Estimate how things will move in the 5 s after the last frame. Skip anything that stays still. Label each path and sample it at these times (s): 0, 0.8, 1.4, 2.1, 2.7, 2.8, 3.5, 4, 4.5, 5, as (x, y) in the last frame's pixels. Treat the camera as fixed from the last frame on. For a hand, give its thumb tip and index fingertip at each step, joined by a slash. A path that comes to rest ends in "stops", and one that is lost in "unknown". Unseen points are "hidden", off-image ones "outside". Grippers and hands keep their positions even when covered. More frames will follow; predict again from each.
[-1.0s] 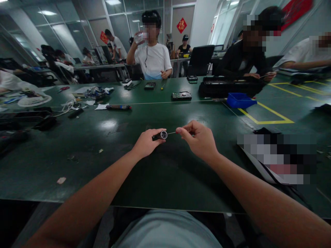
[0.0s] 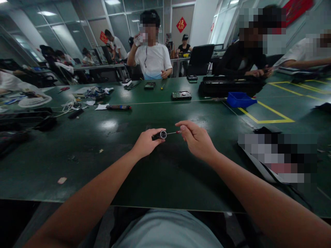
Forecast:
right hand: (182, 126)/(175, 127) (185, 120)/(182, 125) (185, 121)/(183, 125) (178, 128)/(180, 132) (182, 128)/(177, 125) (181, 128)/(176, 127) (183, 126)/(179, 124) (188, 119)/(185, 124) (187, 121)/(184, 124) (179, 130)/(179, 131)

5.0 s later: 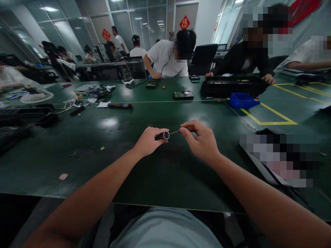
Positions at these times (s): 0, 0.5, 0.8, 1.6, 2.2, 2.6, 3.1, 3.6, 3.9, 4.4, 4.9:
right hand: (182, 129)/(181, 130) (184, 128)/(179, 124) (185, 126)/(179, 125) (191, 117)/(186, 126) (186, 122)/(184, 128) (184, 128)/(180, 127) (183, 127)/(179, 132) (182, 126)/(180, 132) (182, 128)/(180, 127) (182, 127)/(180, 128) (187, 121)/(185, 126)

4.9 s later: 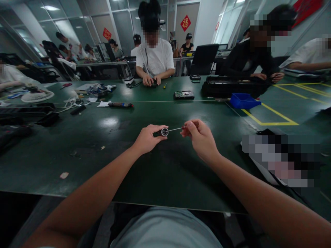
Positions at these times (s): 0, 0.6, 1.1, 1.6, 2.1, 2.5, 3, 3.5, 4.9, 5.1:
right hand: (188, 121)/(186, 125) (188, 121)/(186, 125) (184, 128)/(181, 127) (183, 127)/(178, 128) (184, 127)/(181, 123) (190, 118)/(188, 124) (188, 121)/(186, 124) (187, 121)/(185, 124) (183, 129)/(179, 126) (185, 126)/(180, 128)

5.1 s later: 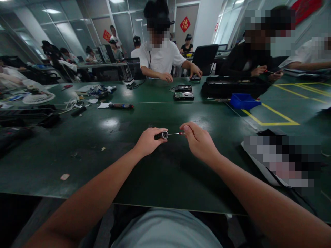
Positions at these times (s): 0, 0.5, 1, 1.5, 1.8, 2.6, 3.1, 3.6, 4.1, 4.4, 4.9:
small red-handled screwdriver: (181, 134) (185, 128) (184, 128) (182, 130) (181, 132) (180, 133) (180, 129) (184, 128) stops
right hand: (185, 127)/(181, 129) (190, 120)/(188, 124) (188, 121)/(186, 125) (183, 125)/(185, 130) (183, 129)/(181, 131) (183, 129)/(179, 123) (184, 125)/(181, 127) (190, 121)/(187, 125) stops

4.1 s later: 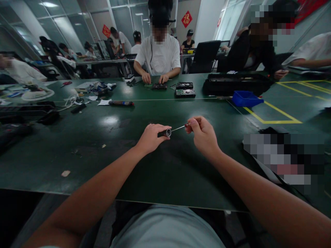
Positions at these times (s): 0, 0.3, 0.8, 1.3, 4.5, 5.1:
black cylindrical part with silver rim: (165, 133) (165, 134) (163, 134) (156, 122) hidden hidden
small round metal insert: hidden (169, 134) (170, 136) (164, 138) hidden hidden
left hand: (169, 137)/(172, 128) (168, 139)/(172, 130) (167, 138)/(170, 130) (161, 124)/(162, 119) (24, 142)/(23, 137) (27, 143)/(29, 135)

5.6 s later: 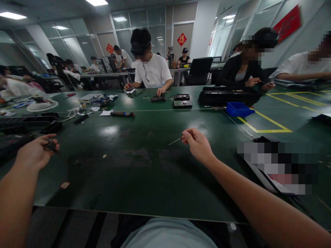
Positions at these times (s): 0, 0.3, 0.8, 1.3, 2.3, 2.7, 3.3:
black cylindrical part with silver rim: (68, 141) (90, 134) (158, 137) (163, 143) stops

